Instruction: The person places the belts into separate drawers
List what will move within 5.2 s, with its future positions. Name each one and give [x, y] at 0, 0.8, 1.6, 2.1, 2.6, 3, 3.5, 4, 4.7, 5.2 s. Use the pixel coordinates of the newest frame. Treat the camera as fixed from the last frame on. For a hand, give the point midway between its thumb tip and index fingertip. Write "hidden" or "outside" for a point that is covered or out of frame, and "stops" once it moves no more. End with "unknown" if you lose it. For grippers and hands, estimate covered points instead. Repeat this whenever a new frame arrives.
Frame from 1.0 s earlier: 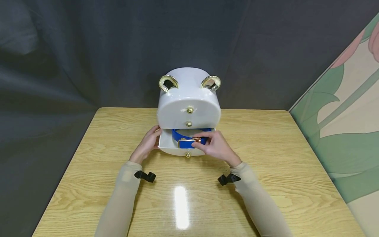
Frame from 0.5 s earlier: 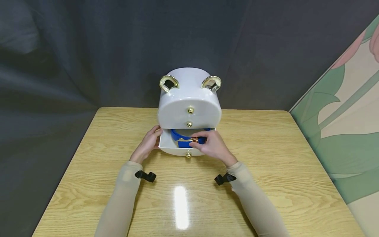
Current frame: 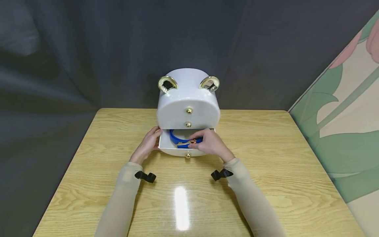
right hand: [193, 144] [194, 143] [193, 144] [194, 143] [194, 147] [190, 158] [190, 159] [190, 156] [190, 153] [189, 151]

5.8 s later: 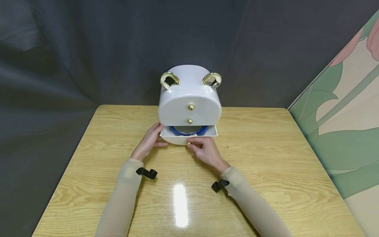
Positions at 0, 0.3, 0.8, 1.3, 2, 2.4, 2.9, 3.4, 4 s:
white drawer with gold knob: [189, 138] [189, 136] [189, 135] [189, 132] stops
right hand: [191, 144] [191, 142] [191, 140] [191, 137] [191, 135] stops

